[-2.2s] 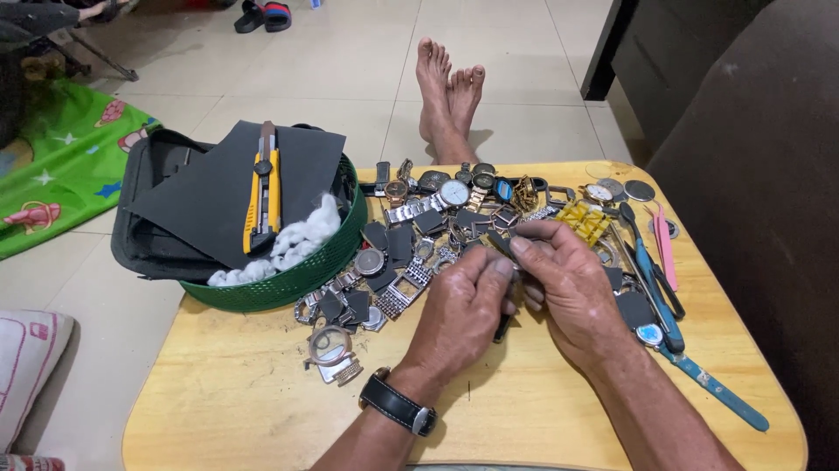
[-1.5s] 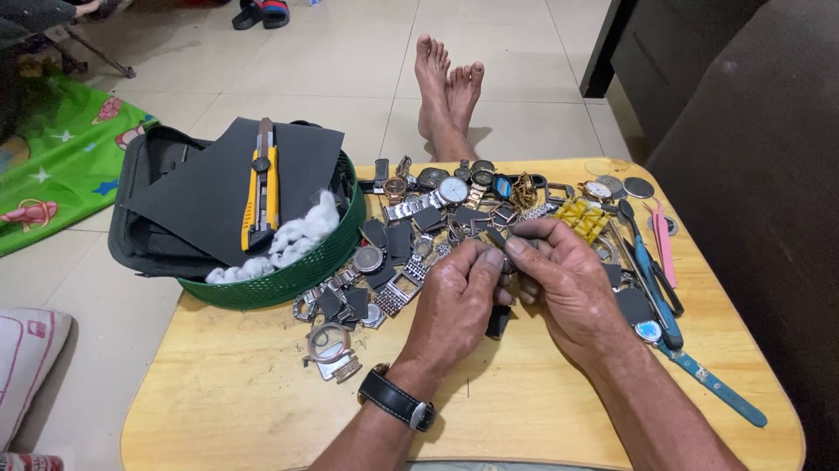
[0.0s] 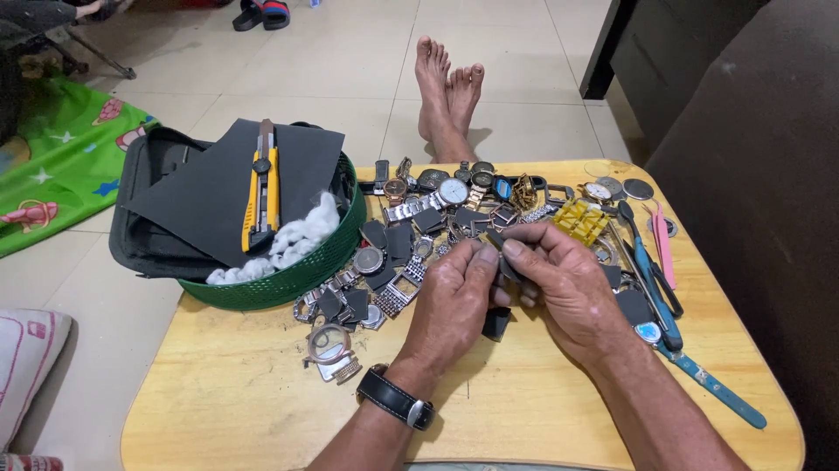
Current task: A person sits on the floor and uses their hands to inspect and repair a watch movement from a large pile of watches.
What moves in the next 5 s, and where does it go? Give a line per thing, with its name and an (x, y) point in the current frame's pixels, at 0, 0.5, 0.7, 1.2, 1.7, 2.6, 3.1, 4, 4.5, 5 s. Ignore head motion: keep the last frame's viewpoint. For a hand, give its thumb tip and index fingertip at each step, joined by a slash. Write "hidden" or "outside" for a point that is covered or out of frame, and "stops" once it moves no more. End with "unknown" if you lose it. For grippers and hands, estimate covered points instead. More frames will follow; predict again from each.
small dark sandpaper piece: (510, 266) (516, 276) (522, 274) (508, 275) (513, 245) (513, 246) (514, 251) (518, 245) (515, 245) (514, 250)
left hand: (487, 249)/(504, 272) (486, 254)/(507, 275) (482, 255)/(499, 255) (464, 246)/(481, 244) (500, 267)/(517, 272) (505, 262)/(516, 277) (494, 265)/(512, 270) (503, 270)/(520, 279) (518, 277)/(517, 285) (490, 261)/(510, 273)
right hand: (508, 245)/(506, 234) (509, 250)/(508, 247) (515, 248)/(514, 238) (503, 249)/(499, 243) (520, 233)/(517, 231) (517, 232)/(519, 236) (519, 236)/(530, 243) (528, 228)/(531, 234) (515, 227)/(522, 224) (513, 241)/(525, 239)

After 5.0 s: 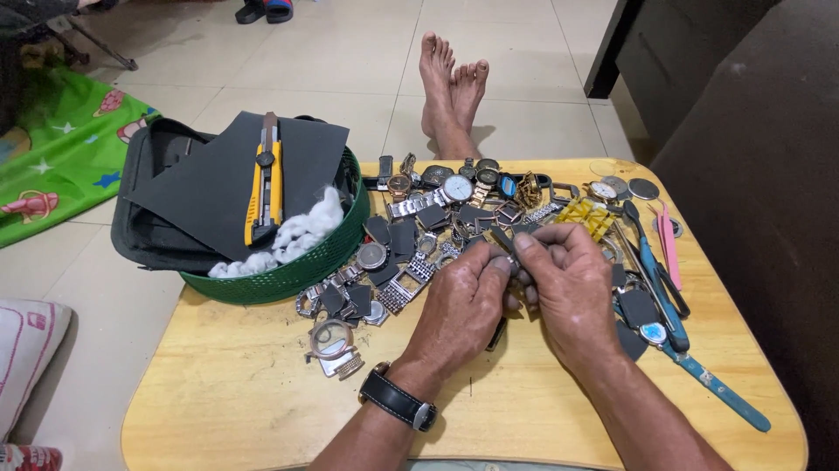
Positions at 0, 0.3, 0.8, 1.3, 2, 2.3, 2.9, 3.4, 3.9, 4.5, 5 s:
left hand: (496, 259)/(515, 272) (493, 258)/(515, 270) (498, 260)/(517, 276) (496, 262)/(516, 276) (494, 256)/(512, 271) (495, 257)/(512, 272) (499, 257)/(519, 273) (501, 262)/(519, 277) (513, 262)/(523, 280) (507, 263)/(522, 281) (499, 259)/(517, 274)
right hand: (518, 239)/(531, 238) (526, 236)/(536, 244) (525, 232)/(531, 230) (528, 234)/(536, 243) (523, 237)/(538, 220) (523, 242)/(524, 240) (533, 231)/(532, 230) (534, 225)/(534, 229) (531, 228)/(532, 234) (530, 237)/(540, 246) (522, 234)/(525, 244)

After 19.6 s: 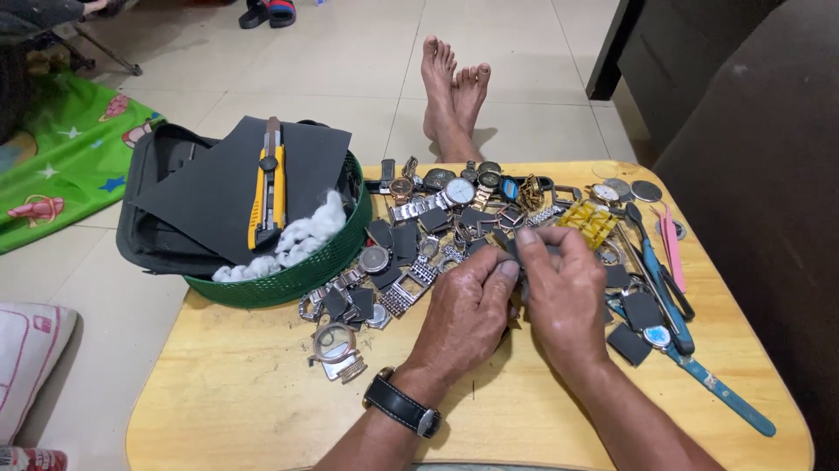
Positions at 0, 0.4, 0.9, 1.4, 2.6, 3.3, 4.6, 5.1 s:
left hand: (507, 264)/(524, 279) (506, 263)/(525, 279) (505, 264)/(526, 275) (508, 264)/(527, 279) (510, 266)/(526, 281) (510, 265)/(529, 285) (507, 263)/(509, 265) (502, 260)/(505, 256)
right hand: (532, 234)/(528, 237) (541, 228)/(538, 229) (545, 225)/(543, 227) (540, 224)/(536, 227) (530, 237)/(533, 233) (528, 242)/(523, 238) (526, 251)/(518, 231) (529, 249)/(531, 245)

